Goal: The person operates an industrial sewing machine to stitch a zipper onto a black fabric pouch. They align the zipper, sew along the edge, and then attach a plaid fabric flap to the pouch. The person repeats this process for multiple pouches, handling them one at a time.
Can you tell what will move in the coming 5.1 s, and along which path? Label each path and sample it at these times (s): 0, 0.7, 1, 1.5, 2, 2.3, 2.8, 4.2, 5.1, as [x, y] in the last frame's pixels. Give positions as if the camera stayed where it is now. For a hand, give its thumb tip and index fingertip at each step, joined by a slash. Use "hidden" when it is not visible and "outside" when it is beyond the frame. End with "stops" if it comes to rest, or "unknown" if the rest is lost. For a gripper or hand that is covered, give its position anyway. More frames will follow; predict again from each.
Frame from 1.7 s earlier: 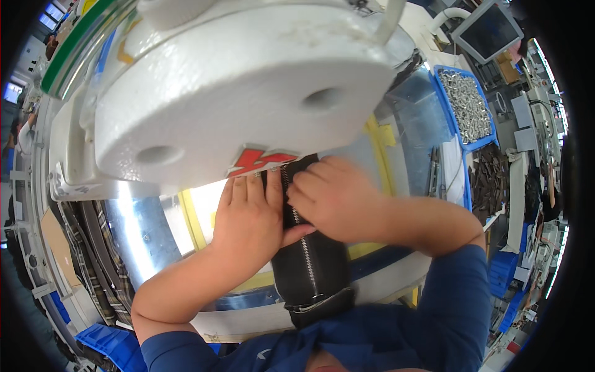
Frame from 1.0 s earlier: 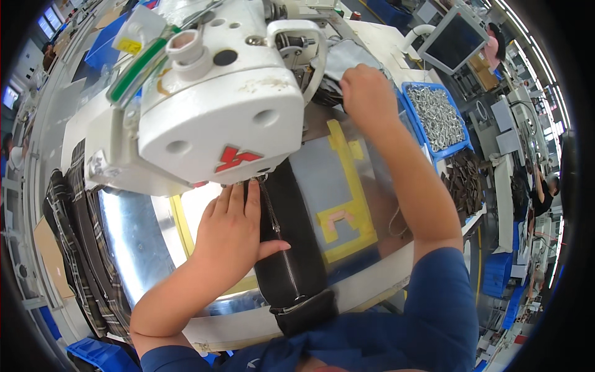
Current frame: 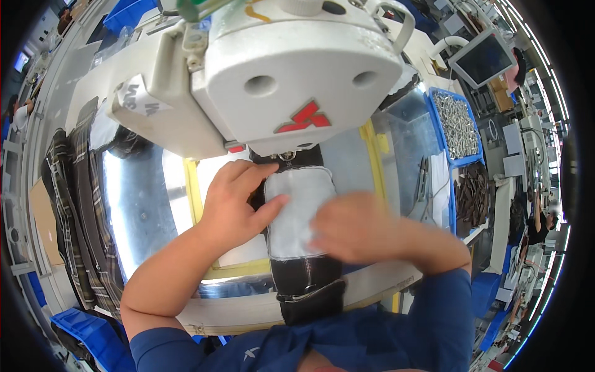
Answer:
black fabric panel with zipper: [303, 268] [315, 271] [315, 271] [315, 271] [315, 271] [315, 271] [315, 271] [315, 271] [308, 249]
black pocket piece with gray lining: [297, 210] [295, 227] [297, 229] [296, 231] [294, 232] [294, 234] [295, 234] [292, 238] [287, 203]
left hand: [274, 199]/[270, 170] [270, 199]/[272, 193] [277, 201]/[277, 192] [272, 197]/[268, 192] [268, 221]/[279, 212] [269, 221]/[279, 213] [274, 215]/[277, 207] [275, 205]/[275, 201] [250, 162]/[246, 156]
right hand: [321, 240]/[319, 229] [305, 199]/[304, 188] [304, 197]/[303, 189] [298, 194]/[300, 185] [302, 220]/[302, 206] [298, 219]/[299, 208] [300, 214]/[300, 203] [298, 200]/[295, 193] [298, 162]/[301, 156]

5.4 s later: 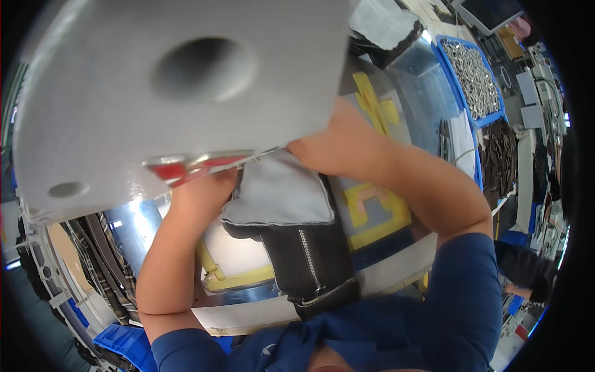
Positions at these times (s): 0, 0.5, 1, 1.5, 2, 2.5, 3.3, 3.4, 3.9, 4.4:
black fabric panel with zipper: [305, 247] [310, 240] [308, 241] [306, 236] [309, 234] [309, 229] [305, 232] [308, 232] [316, 246] [305, 250]
black pocket piece with gray lining: [279, 189] [266, 190] [270, 187] [282, 183] [287, 182] [291, 178] [284, 181] [288, 181] [305, 187] [291, 190]
left hand: [231, 161]/[231, 147] [229, 152]/[222, 141] [237, 149]/[231, 137] [238, 155]/[236, 140] [232, 154]/[230, 139] [235, 158]/[237, 141] [220, 186]/[217, 162] [224, 214]/[213, 176] [299, 234]/[287, 182] [286, 238]/[278, 181]
right hand: [277, 134]/[293, 129] [280, 131]/[283, 127] [279, 133]/[285, 128] [283, 126]/[296, 121] [288, 128]/[304, 124] [295, 130]/[310, 126] [294, 127]/[307, 127] [298, 129]/[312, 127] [296, 122]/[309, 121] [282, 128]/[291, 123]

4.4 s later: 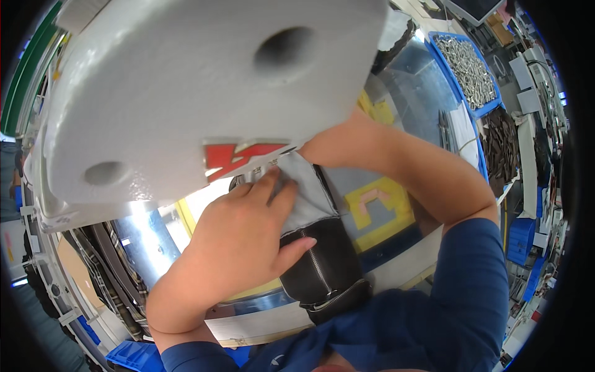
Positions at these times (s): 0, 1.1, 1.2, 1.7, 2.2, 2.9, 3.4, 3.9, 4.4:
black fabric panel with zipper: [321, 251] [322, 248] [323, 248] [338, 243] [319, 241] [332, 239] [351, 222] [483, 230] [517, 240]
black pocket piece with gray lining: [302, 193] [311, 189] [310, 190] [319, 172] [312, 180] [310, 153] [367, 104] [512, 144] [524, 183]
left hand: [301, 240]/[289, 185] [292, 246]/[283, 192] [292, 249]/[283, 195] [326, 254]/[313, 198] outside outside [320, 323]/[338, 311] [334, 299]/[353, 301] [413, 291]/[439, 268]
right hand: [288, 134]/[296, 129] [293, 136]/[280, 125] [289, 137]/[278, 126] [305, 122]/[290, 107] [306, 128]/[295, 119] [344, 188]/[347, 163] [432, 150]/[436, 133] [540, 163]/[535, 161] [555, 186]/[552, 188]

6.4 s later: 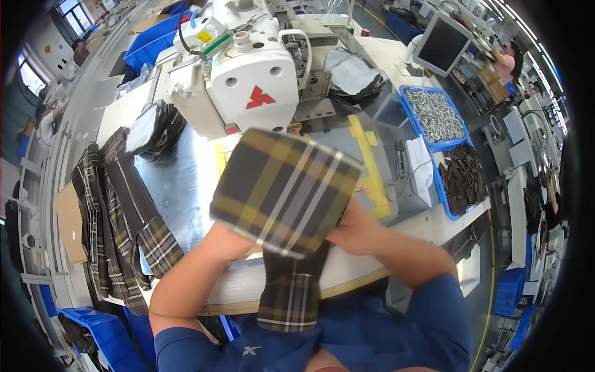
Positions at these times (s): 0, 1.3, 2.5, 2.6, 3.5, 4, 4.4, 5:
dark fabric panel with plaid ends: [290, 228] [296, 213] [286, 224] [286, 224] [289, 216] [289, 220] [288, 215] [289, 222]
left hand: [281, 222]/[276, 188] [304, 242]/[308, 221] [288, 252]/[297, 252] [287, 250]/[295, 252] [290, 249]/[289, 258] [293, 255]/[291, 263] [279, 245]/[286, 243] [289, 247]/[284, 250]
right hand: [309, 224]/[300, 203] [307, 215]/[292, 183] [298, 232]/[284, 197] [296, 229]/[283, 200] [320, 230]/[314, 218] [319, 244]/[320, 233] [319, 238]/[307, 227] [317, 235]/[310, 223]

